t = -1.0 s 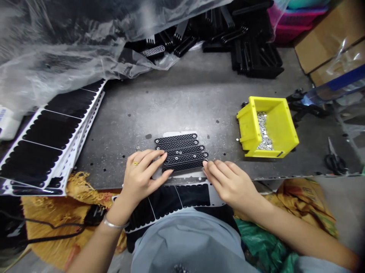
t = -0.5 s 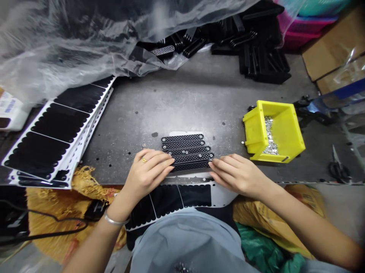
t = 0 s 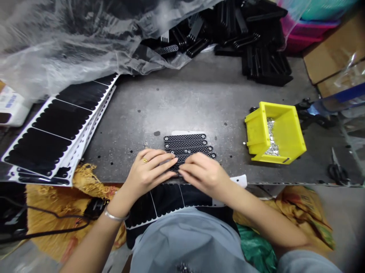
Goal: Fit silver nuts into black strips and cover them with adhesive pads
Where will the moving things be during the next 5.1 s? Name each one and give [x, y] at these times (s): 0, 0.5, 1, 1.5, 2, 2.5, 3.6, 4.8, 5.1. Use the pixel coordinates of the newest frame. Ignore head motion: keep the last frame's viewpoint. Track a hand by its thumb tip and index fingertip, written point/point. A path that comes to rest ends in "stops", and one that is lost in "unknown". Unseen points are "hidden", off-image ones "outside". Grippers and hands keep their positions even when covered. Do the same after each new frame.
black oblong adhesive pad: hidden hidden hidden hidden hidden [185, 173] [191, 163] [182, 158] [184, 158]
left hand: [173, 171]/[177, 161] [173, 171]/[178, 161] [173, 171]/[180, 162] [207, 191]/[212, 181] [208, 197]/[209, 200] [182, 175]/[184, 173] [171, 169]/[171, 170] [169, 159]/[171, 161] [173, 157]/[171, 163]
right hand: [184, 167]/[183, 167] [178, 178]/[175, 174] [235, 146]/[227, 140] [224, 190]/[214, 185] [225, 211]/[217, 209] [198, 177]/[189, 168] [217, 170]/[211, 167] [181, 164]/[176, 164] [190, 164]/[184, 160]

